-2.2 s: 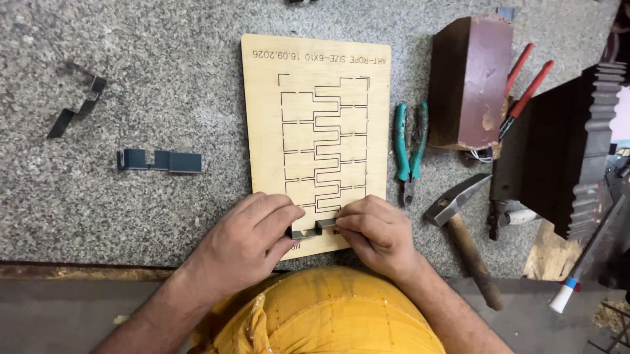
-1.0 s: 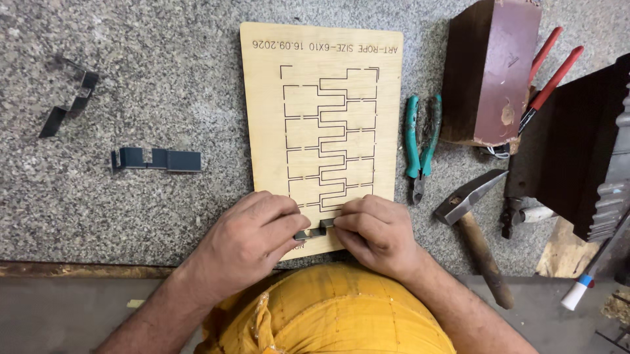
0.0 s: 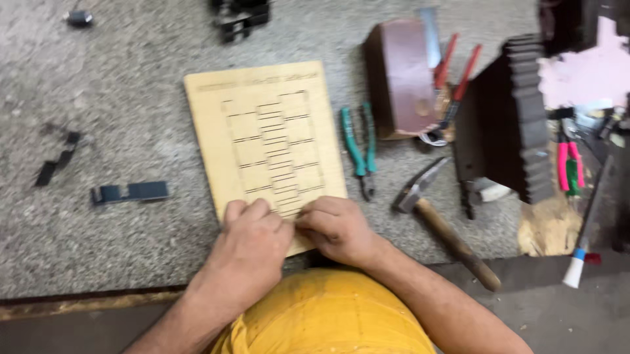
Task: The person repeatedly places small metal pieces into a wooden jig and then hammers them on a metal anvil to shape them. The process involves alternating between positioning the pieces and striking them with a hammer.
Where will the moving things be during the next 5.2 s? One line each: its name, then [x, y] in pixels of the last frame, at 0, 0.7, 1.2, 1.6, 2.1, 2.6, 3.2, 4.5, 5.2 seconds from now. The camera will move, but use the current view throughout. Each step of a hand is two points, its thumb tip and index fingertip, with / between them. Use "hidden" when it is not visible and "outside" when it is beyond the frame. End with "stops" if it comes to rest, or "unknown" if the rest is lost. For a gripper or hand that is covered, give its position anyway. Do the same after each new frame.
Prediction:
bent dark metal strip: [295, 225] [374, 222] [500, 217] [532, 203] [521, 194] [520, 194] [520, 194] [289, 246] [299, 251]
wooden-handled hammer: [442, 228] [411, 230] [574, 277] [555, 277] [557, 269] [546, 263] [544, 267] [411, 237] [445, 235]
left hand: [279, 244]/[284, 240] [371, 248]/[364, 219] [505, 232]/[499, 214] [534, 216]/[535, 191] [525, 213]/[521, 185] [524, 212]/[522, 187] [525, 213]/[524, 188] [278, 258]/[282, 242] [289, 265]/[290, 258]
right hand: [299, 231]/[299, 221] [440, 276]/[455, 263] [561, 327]/[572, 297] [551, 338]/[562, 299] [552, 334]/[590, 300] [546, 330]/[578, 294] [551, 336]/[585, 301] [451, 284]/[460, 257] [347, 272]/[348, 255]

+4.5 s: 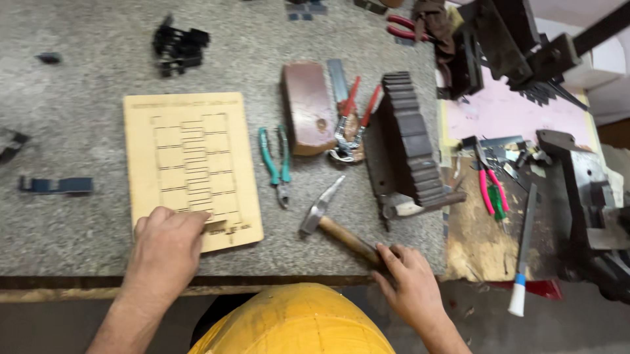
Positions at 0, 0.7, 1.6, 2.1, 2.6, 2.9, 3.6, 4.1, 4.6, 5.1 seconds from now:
bent dark metal strip: [213, 224] [216, 224] [212, 220] [210, 215] [210, 212] [210, 211] [213, 213] [251, 246] [336, 202] [415, 187]
wooden-handled hammer: [343, 234] [373, 232] [373, 232] [373, 232] [373, 232] [373, 232] [373, 232] [373, 232] [354, 249] [500, 275]
left hand: [201, 233]/[206, 219] [206, 235]/[209, 230] [190, 229]/[202, 225] [193, 233]/[193, 200] [195, 228]/[193, 193] [193, 224]/[194, 192] [193, 225]/[197, 198] [218, 267]/[263, 240] [342, 238]/[336, 191] [420, 218]/[405, 179]
right hand: [377, 276]/[379, 245] [261, 247]/[263, 232] [234, 220]/[228, 210] [237, 218]/[231, 209] [239, 213]/[231, 205] [240, 214]/[232, 205] [239, 216]/[233, 208] [272, 245]/[271, 231] [382, 280]/[397, 260] [485, 331]/[496, 295]

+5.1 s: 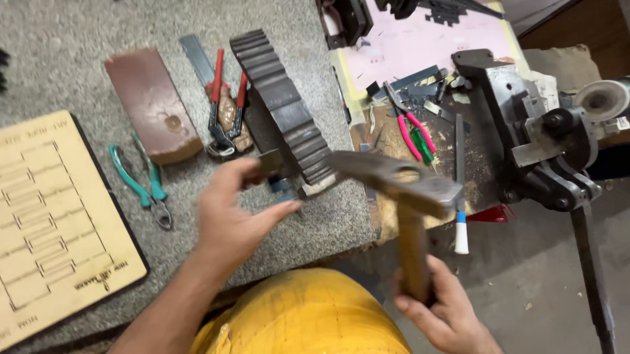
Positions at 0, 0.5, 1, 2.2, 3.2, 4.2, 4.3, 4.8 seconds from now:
bent dark metal strip: [277, 175] [319, 168] [318, 162] [322, 162] [127, 252] [42, 298] [43, 296] [48, 291]
wooden-handled hammer: [411, 236] [403, 236] [391, 236] [400, 249] [258, 239] [293, 221] stops
left hand: [294, 208]/[261, 168] [333, 189]/[312, 158] [336, 184]/[313, 157] [334, 187]/[314, 157] [98, 280]/[122, 244] [17, 329]/outside [23, 324]/[3, 287] [37, 310]/[18, 285]
right hand: [401, 303]/[408, 260] [405, 302]/[425, 253] [399, 301]/[420, 256] [396, 303]/[418, 261] [303, 273]/[286, 248] [77, 280]/[65, 275] [76, 280]/[62, 275] [74, 279]/[57, 275]

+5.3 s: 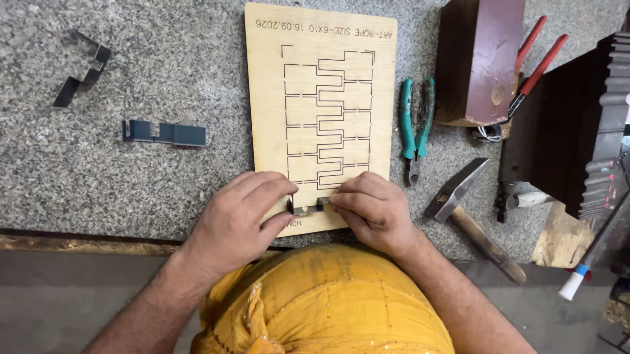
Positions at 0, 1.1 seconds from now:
left hand: [293, 218]/[292, 189] [295, 220]/[299, 174]

